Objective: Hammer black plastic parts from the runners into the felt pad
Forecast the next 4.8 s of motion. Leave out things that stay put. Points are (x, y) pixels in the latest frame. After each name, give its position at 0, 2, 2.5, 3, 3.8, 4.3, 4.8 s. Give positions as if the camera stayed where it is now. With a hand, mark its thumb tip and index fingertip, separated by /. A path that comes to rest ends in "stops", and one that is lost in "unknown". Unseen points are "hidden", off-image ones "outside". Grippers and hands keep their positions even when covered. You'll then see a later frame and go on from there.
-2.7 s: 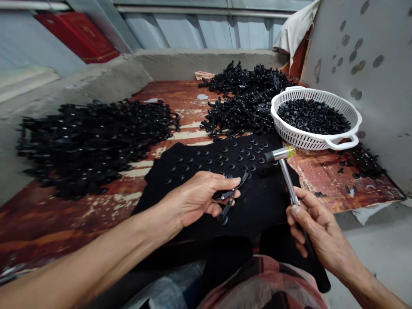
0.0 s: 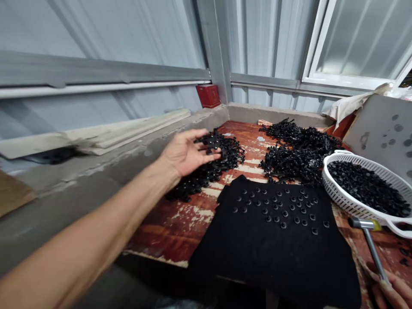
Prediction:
small mallet with metal shaft: hidden hidden hidden (379, 262) (386, 268) (387, 248) outside
black plastic runner piece: hidden hidden hidden (279, 156) (288, 163) (361, 240) (354, 254)
black plastic runner strip: hidden hidden hidden hidden hidden (376, 268) (387, 295)
left hand: (213, 139)/(210, 136) (281, 155)/(279, 151) (282, 162)/(279, 156) (281, 159)/(280, 156) (293, 166)/(285, 162) (371, 254)/(346, 242) (347, 257)/(349, 262)

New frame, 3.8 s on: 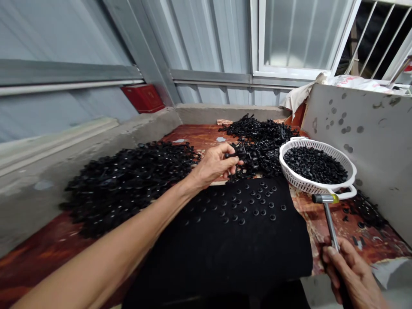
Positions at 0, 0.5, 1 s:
small mallet with metal shaft: (332, 230) (323, 214) (343, 231)
black plastic runner piece: (236, 159) (299, 215) (297, 230)
black plastic runner strip: hidden (313, 235) (325, 254)
left hand: (241, 161)/(233, 158) (304, 226)/(288, 222) (291, 235)/(292, 239)
right hand: (326, 245)/(323, 256) (302, 239)/(307, 230) (325, 236)/(329, 240)

